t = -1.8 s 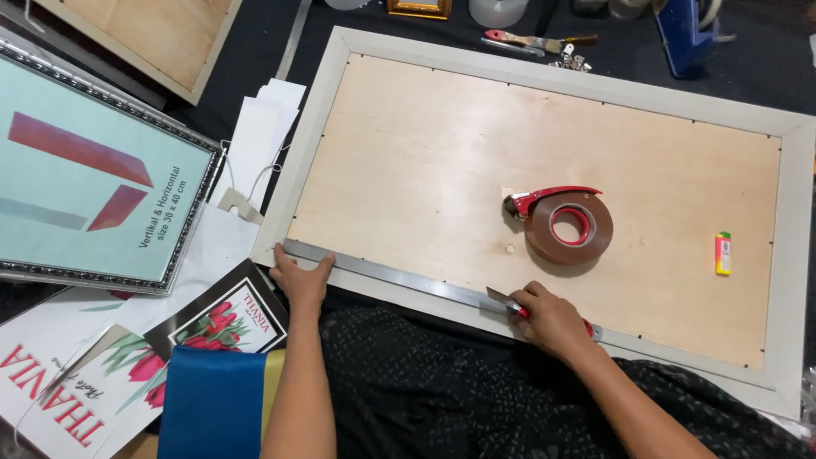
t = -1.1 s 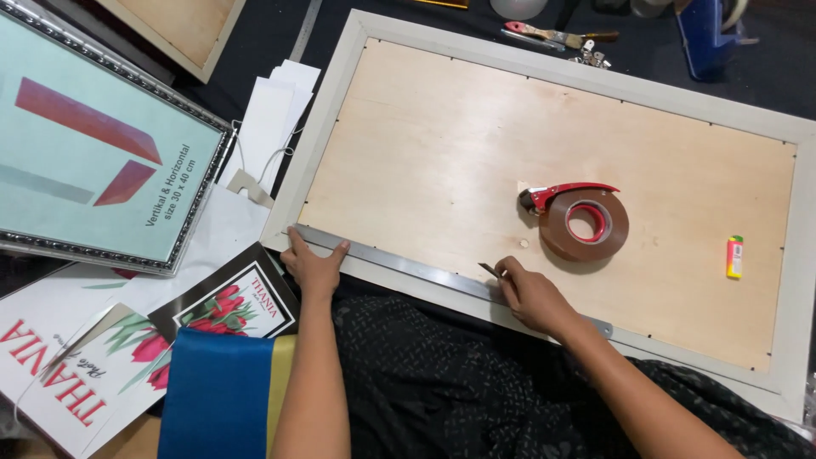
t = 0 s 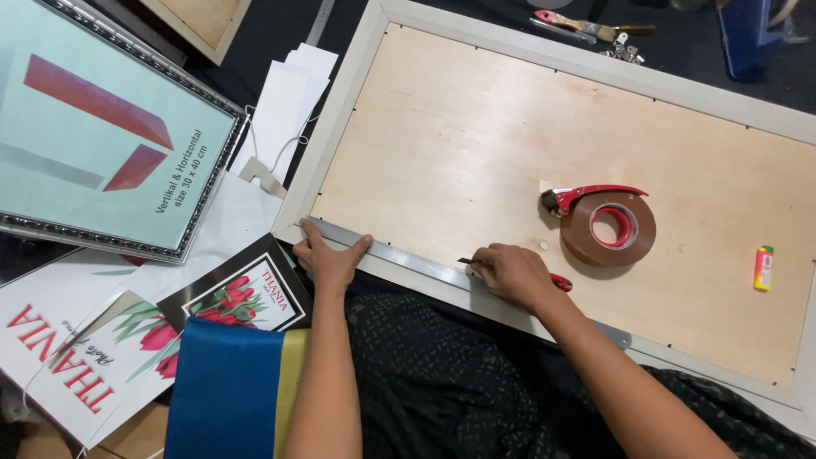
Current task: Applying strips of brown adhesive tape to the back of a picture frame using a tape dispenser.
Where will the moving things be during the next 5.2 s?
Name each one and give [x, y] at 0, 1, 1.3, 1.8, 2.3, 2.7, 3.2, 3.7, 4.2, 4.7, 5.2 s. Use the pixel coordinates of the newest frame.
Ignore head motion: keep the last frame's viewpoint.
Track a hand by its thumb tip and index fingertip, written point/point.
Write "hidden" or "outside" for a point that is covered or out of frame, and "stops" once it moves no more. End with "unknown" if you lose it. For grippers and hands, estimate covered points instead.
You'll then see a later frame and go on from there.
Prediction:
steel ruler: [465, 282] [468, 278] [468, 280] [477, 286] [574, 146] [555, 81] [546, 71] [538, 78] [536, 81] [538, 71] [542, 89]
red utility knife: [516, 273] [516, 272] [518, 271] [537, 313] [633, 179] [599, 104] [599, 75] [598, 60] [592, 60] [597, 66] [581, 102]
left hand: [371, 237]/[302, 223] [371, 238]/[303, 222] [372, 238]/[304, 222] [363, 234]/[310, 231] [415, 91]/[376, 83] [425, 41]/[391, 33] [419, 40]/[393, 32] [445, 41]/[394, 28] [442, 44]/[393, 29] [442, 42]/[393, 25] [423, 87]/[378, 69]
right hand: [478, 266]/[474, 265] [475, 268]/[467, 265] [477, 264]/[471, 261] [508, 308]/[509, 291] [590, 167]/[596, 148] [570, 95]/[572, 81] [565, 78]/[580, 55] [560, 59]/[553, 60] [551, 60]/[547, 64] [558, 76]/[558, 64] [571, 109]/[569, 92]

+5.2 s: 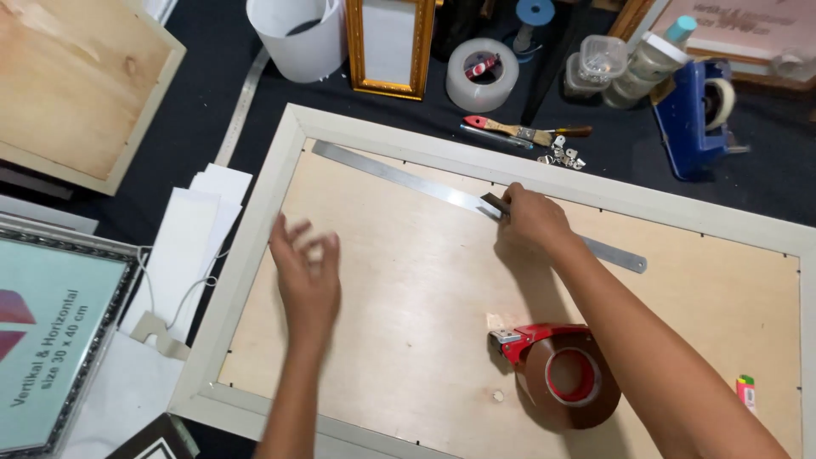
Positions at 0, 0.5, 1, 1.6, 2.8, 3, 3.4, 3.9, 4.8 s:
steel ruler: [479, 204] [483, 214] [476, 213] outside outside outside outside stops
red utility knife: [523, 218] [535, 232] [497, 211] outside outside outside outside outside outside
left hand: [332, 237]/[278, 217] [438, 372]/[407, 328] [418, 347]/[381, 317] [355, 428]/[330, 409] outside/[400, 445] stops
right hand: [512, 227]/[509, 206] [522, 241]/[521, 220] [477, 220]/[477, 199] outside outside outside outside outside outside

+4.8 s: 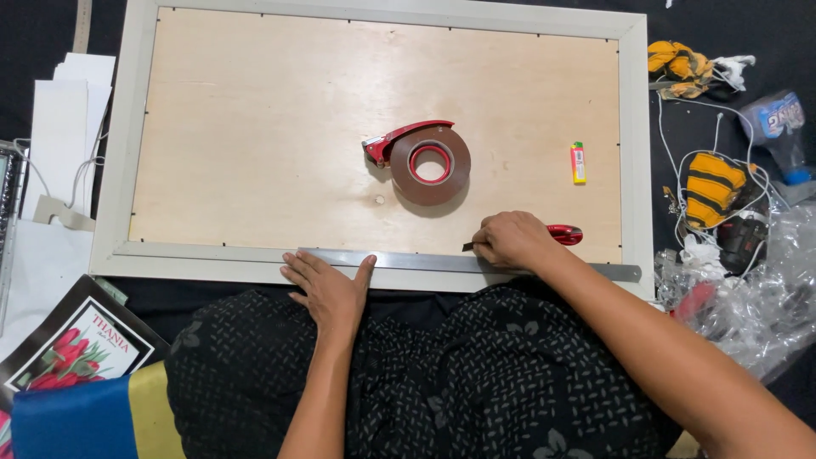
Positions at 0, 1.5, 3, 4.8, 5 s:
steel ruler: [468, 264] [492, 57] [477, 48] [678, 171] [690, 228]
red utility knife: [525, 240] [507, 29] outside [720, 268] [721, 316]
left hand: [373, 257]/[299, 255] [372, 44]/[331, 32] [388, 31]/[342, 35] [422, 302]/[430, 319] [407, 293]/[416, 310]
right hand: [482, 247]/[485, 253] [502, 68]/[504, 56] [483, 30]/[481, 32] [701, 251]/[698, 252] [701, 309]/[700, 316]

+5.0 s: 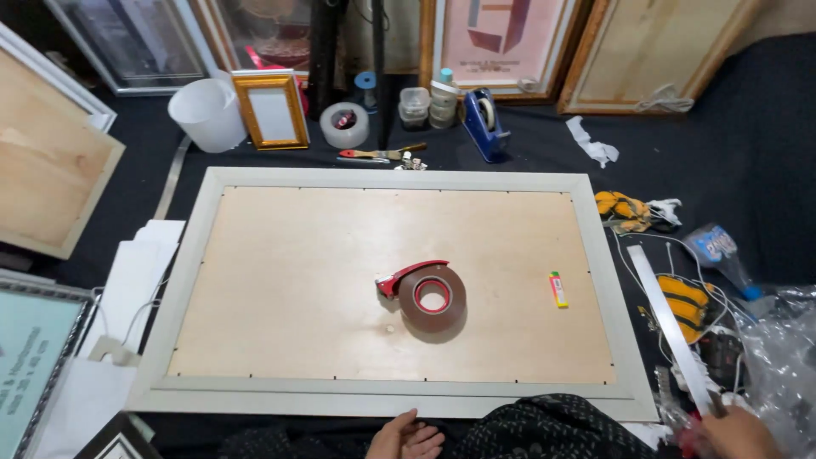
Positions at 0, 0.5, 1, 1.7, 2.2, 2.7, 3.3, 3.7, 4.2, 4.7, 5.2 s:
red utility knife: [720, 421] [719, 451] stops
red tape dispenser with brown tape: [430, 296] [430, 296] [437, 306] outside [477, 378] [461, 354] [468, 363] [467, 363] [469, 368] [479, 356] [478, 351]
left hand: [416, 407]/[425, 426] [441, 409]/[454, 420] [470, 417]/[439, 433] [481, 391]/[480, 377] [435, 351]/[422, 353] [441, 330]/[443, 326] [455, 329]/[457, 327] [441, 320]/[447, 331] [421, 311]/[424, 312] [477, 409]/[476, 402] [495, 383]/[493, 385]
right hand: [706, 416]/[709, 424] [463, 287]/[453, 251] [448, 303]/[463, 291] outside/[502, 455] [488, 377]/[489, 338] [459, 366]/[489, 351] [476, 373]/[491, 367] [473, 381]/[495, 366] [453, 393]/[501, 367] [488, 390]/[519, 406] [470, 399]/[513, 376]

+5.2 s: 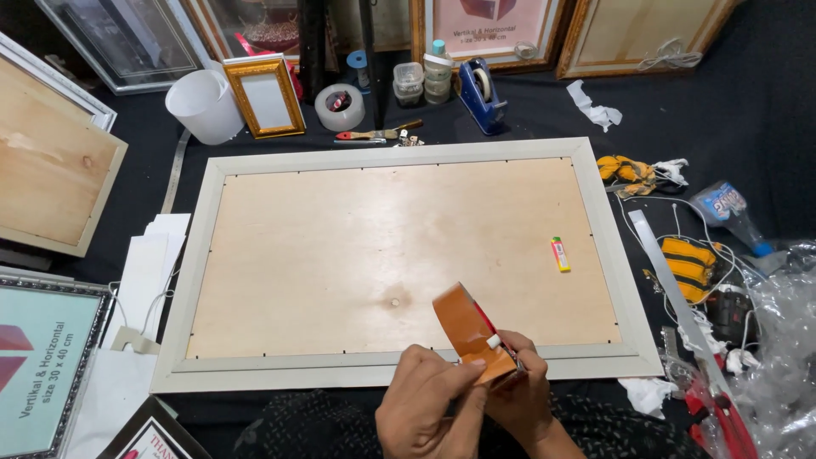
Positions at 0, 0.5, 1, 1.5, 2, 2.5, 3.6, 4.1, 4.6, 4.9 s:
red tape dispenser with brown tape: [476, 335] [484, 332] [497, 336] [506, 320] [512, 329] [508, 286] [455, 324] [465, 232] [465, 200] [465, 196]
left hand: [486, 368]/[485, 370] [492, 314]/[496, 317] [497, 273]/[497, 276] [482, 263]/[479, 255] [510, 265]/[503, 261] [571, 302]/[567, 296] [433, 201]/[427, 205] [449, 167]/[445, 171] [454, 147]/[452, 153] [455, 145]/[450, 150]
right hand: [473, 381]/[515, 356] [461, 360]/[484, 325] [470, 348]/[488, 324] [480, 340]/[525, 321] [480, 342]/[533, 324] [491, 343]/[515, 325] [453, 350]/[487, 315] [449, 252]/[473, 225] [449, 209]/[478, 195] [447, 206]/[477, 192]

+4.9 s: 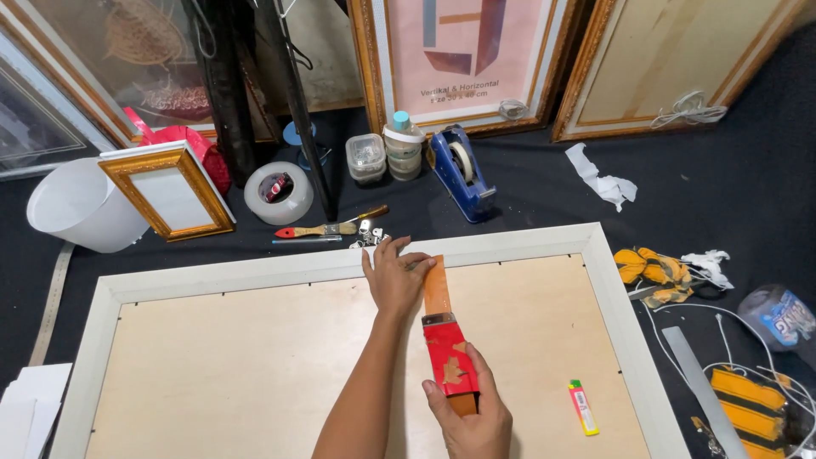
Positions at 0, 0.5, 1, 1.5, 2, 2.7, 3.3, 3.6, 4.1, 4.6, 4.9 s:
red tape dispenser with brown tape: [451, 362] [452, 362] [451, 362] [453, 362] [455, 364] [457, 368] [454, 367] [452, 368] [442, 360] [446, 378] [450, 390]
left hand: [432, 256]/[426, 258] [433, 257]/[431, 262] [435, 259]/[422, 250] [441, 252]/[419, 241] [444, 248]/[420, 241] [439, 256]/[436, 240] [437, 302]/[450, 272] [433, 295]/[444, 268] [433, 293]/[447, 271] [437, 286]/[449, 268] [437, 287]/[448, 271]
right hand: [426, 385]/[468, 349] [424, 384]/[468, 348] [425, 384]/[468, 349] [426, 384]/[470, 348] [429, 381]/[473, 347] [431, 386]/[472, 352] [430, 392]/[465, 353] [428, 396]/[467, 356] [423, 378]/[448, 341] [439, 398]/[449, 360] [441, 416]/[454, 372]

